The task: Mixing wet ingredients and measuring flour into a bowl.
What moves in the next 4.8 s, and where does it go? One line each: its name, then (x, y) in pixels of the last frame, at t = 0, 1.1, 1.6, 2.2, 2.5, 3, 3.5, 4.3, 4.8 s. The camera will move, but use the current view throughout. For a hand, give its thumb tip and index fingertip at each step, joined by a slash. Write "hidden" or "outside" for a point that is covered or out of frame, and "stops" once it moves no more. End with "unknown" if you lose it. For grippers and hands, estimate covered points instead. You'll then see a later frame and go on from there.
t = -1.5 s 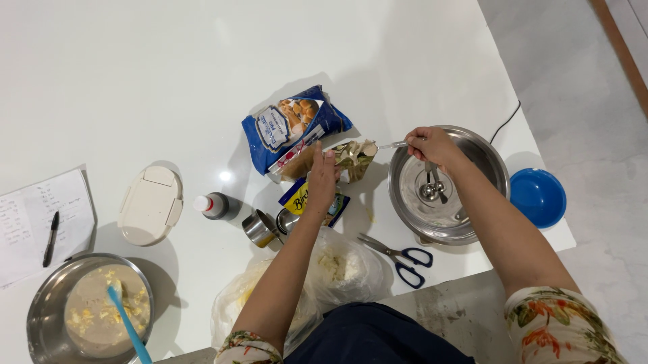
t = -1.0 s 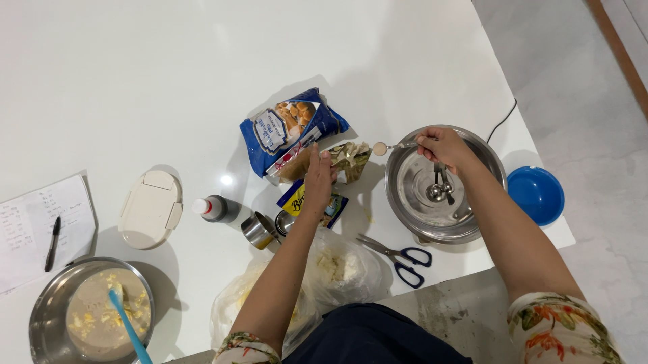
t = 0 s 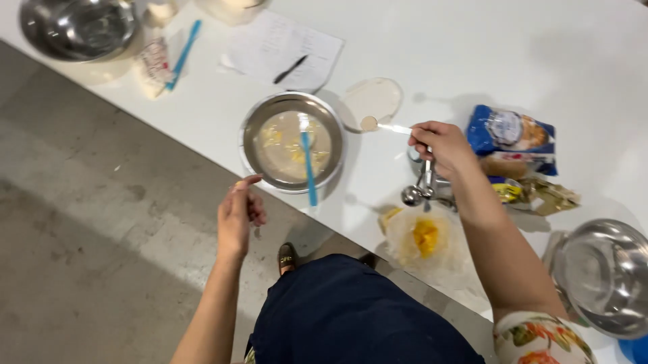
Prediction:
metal measuring spoon set: (420, 172) (432, 116) (530, 280) (541, 237) stops
blue-handled silicone spatula: (308, 164) (308, 164) (308, 164) (308, 164) (308, 164) (327, 134) (326, 137) (329, 135) (309, 135)
left hand: (244, 184)/(264, 182) (190, 172)/(217, 171) (275, 150)/(293, 150) (267, 159)/(270, 158) (279, 160)/(257, 133) (266, 116)/(256, 95) (274, 109)/(276, 93) stops
right hand: (415, 131)/(412, 134) (444, 124)/(445, 123) (547, 262)/(540, 258) (537, 227)/(538, 222) (409, 174)/(410, 163) (341, 178)/(347, 155) (342, 169)/(341, 155) (347, 167)/(345, 156) (328, 174)/(325, 153)

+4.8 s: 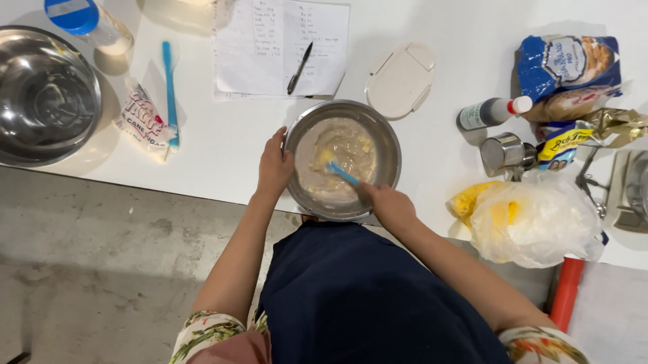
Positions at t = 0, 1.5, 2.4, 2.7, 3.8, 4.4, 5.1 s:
blue-handled silicone spatula: (345, 176) (344, 177) (368, 189) (351, 181) (355, 170) (390, 147) (330, 150)
left hand: (287, 152)/(283, 127) (276, 157)/(268, 133) (268, 163)/(248, 149) (268, 164)/(247, 148) (262, 156)/(244, 145) (284, 151)/(289, 135) (283, 149)/(283, 126)
right hand: (375, 206)/(362, 182) (373, 200)/(360, 186) (394, 208)/(385, 195) (385, 205)/(368, 187) (381, 185)/(371, 176) (418, 187)/(410, 161) (370, 132)/(349, 135)

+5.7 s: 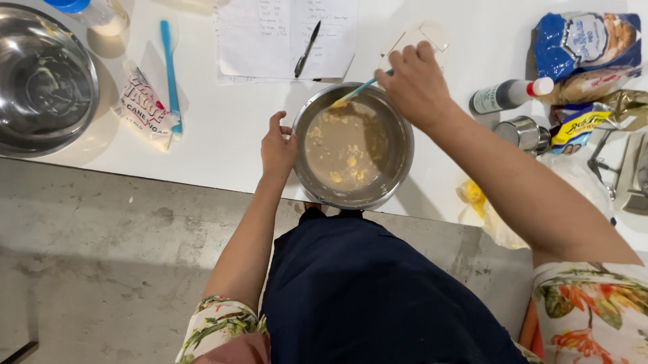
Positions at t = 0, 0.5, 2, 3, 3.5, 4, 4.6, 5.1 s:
blue-handled silicone spatula: (358, 90) (413, 172) (365, 154) (366, 181) (390, 159) (368, 148) (365, 176) (385, 174)
right hand: (389, 79)/(385, 74) (444, 179)/(444, 182) (386, 177)/(379, 165) (397, 202)/(383, 189) (411, 184)/(404, 167) (386, 177)/(381, 159) (394, 198)/(386, 186) (410, 198)/(402, 183)

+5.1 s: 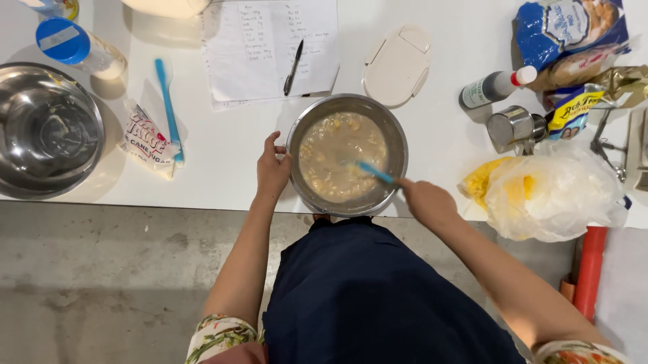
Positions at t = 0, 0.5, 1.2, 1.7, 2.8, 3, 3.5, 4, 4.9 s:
blue-handled silicone spatula: (378, 174) (368, 170) (353, 128) (336, 155) (326, 124) (318, 139) (364, 170) (353, 152) (342, 146)
left hand: (288, 157)/(276, 133) (273, 162)/(268, 138) (278, 168)/(270, 143) (279, 168)/(270, 142) (273, 169)/(265, 144) stops
right hand: (405, 193)/(396, 180) (392, 184)/(388, 173) (386, 136)/(384, 133) (366, 141)/(361, 140) (357, 108)/(352, 109) (343, 119)/(336, 121) (407, 165)/(383, 163) (389, 176)/(373, 158) (374, 173)/(362, 153)

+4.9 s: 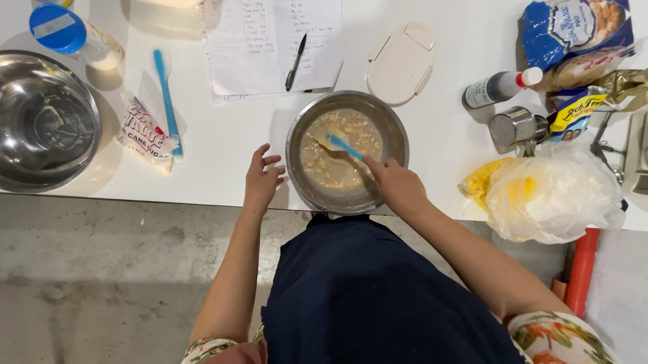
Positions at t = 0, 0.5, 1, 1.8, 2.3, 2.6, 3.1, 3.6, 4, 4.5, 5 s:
blue-handled silicone spatula: (348, 150) (381, 155) (369, 151) (371, 152) (353, 163) (375, 154) (384, 155) (410, 188) stops
plastic bag of yellow margarine: (511, 192) (511, 192) (511, 192) (511, 192) (511, 192) (511, 192) (511, 192) (511, 192) (520, 203) (549, 202) (581, 207)
left hand: (277, 169)/(267, 145) (273, 170)/(265, 147) (274, 169)/(268, 150) (269, 170)/(264, 149) (267, 169)/(262, 147) (268, 170)/(263, 148) (294, 159)/(289, 134) (426, 176)/(438, 155) (530, 229)/(539, 168) (598, 193)/(593, 149) outside
right hand: (378, 176)/(367, 156) (407, 178)/(397, 163) (392, 178)/(382, 161) (388, 177)/(379, 159) (373, 181)/(364, 173) (390, 178)/(383, 165) (395, 183)/(392, 165) (620, 243)/outside (583, 229)/outside (607, 193)/outside outside

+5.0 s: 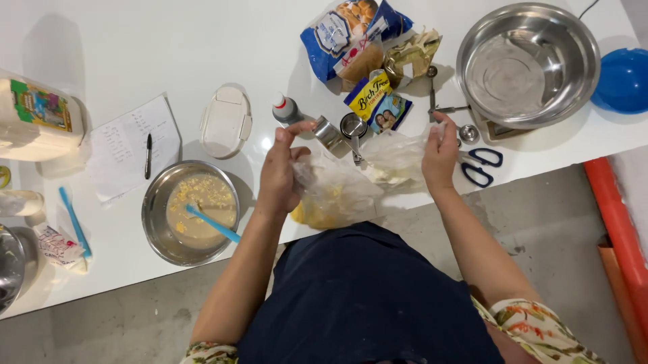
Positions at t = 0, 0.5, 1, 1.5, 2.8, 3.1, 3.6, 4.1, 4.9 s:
plastic bag of yellow margarine: (329, 194) (247, 165) (197, 63) (185, 52) (160, 56) stops
plastic bag of white shortening: (395, 162) (420, 113) (287, 30) (221, 48) (212, 43) stops
left hand: (282, 133)/(313, 130) outside/(102, 8) outside outside (264, 212)/(239, 195) (212, 259)/(183, 245) (88, 343)/(93, 334) (18, 328)/(43, 319) outside
right hand: (433, 128)/(435, 116) outside outside outside (374, 164)/(366, 155) (334, 174)/(331, 165) (202, 219)/(199, 204) (119, 160)/(121, 161) (72, 98)/(77, 92)

